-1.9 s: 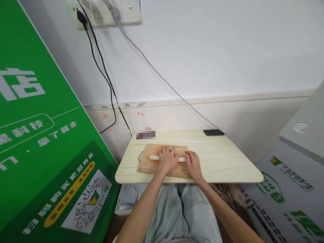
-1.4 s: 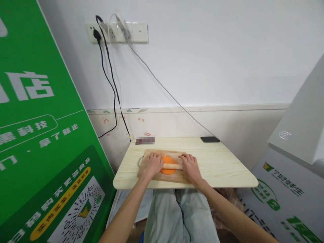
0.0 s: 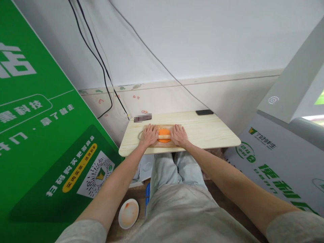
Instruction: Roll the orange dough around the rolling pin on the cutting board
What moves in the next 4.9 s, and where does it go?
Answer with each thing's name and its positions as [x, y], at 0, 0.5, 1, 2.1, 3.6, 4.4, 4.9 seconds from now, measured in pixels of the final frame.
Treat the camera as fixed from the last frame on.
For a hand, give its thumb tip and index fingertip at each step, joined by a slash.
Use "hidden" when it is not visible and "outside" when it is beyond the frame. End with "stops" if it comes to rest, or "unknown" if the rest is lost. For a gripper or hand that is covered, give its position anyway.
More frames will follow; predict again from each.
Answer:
left hand: [157, 131]/[156, 126] [157, 135]/[155, 129] [158, 129]/[155, 122] [159, 131]/[157, 124] [160, 130]/[157, 124] [160, 131]/[159, 124] [159, 124]/[159, 123]
right hand: [172, 132]/[174, 126] [171, 136]/[174, 129] [171, 130]/[174, 123] [172, 131]/[174, 124] [172, 130]/[174, 123] [172, 130]/[173, 123] [170, 123]/[172, 118]

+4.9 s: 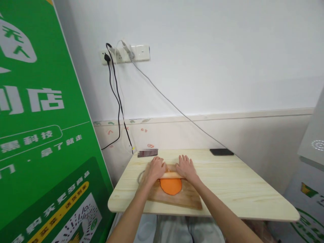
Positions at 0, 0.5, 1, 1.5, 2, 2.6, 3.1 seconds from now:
wooden rolling pin: [171, 175] [171, 187] [170, 186] [169, 186] [172, 186] [172, 184] [169, 183]
left hand: [163, 163]/[164, 162] [162, 178]/[162, 173] [164, 177]/[163, 174] [161, 176]/[160, 172] [156, 183]/[158, 180] [158, 184]/[161, 182] [205, 229]/[213, 231]
right hand: [178, 164]/[179, 156] [179, 177]/[179, 171] [178, 175]/[177, 176] [176, 174]/[174, 174] [162, 183]/[160, 183] [162, 178]/[161, 182] [161, 174]/[161, 178]

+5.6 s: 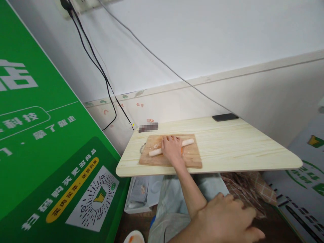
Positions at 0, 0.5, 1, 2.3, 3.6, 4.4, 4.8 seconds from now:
right hand: [164, 140]/[164, 141] [164, 146]/[164, 148] unknown

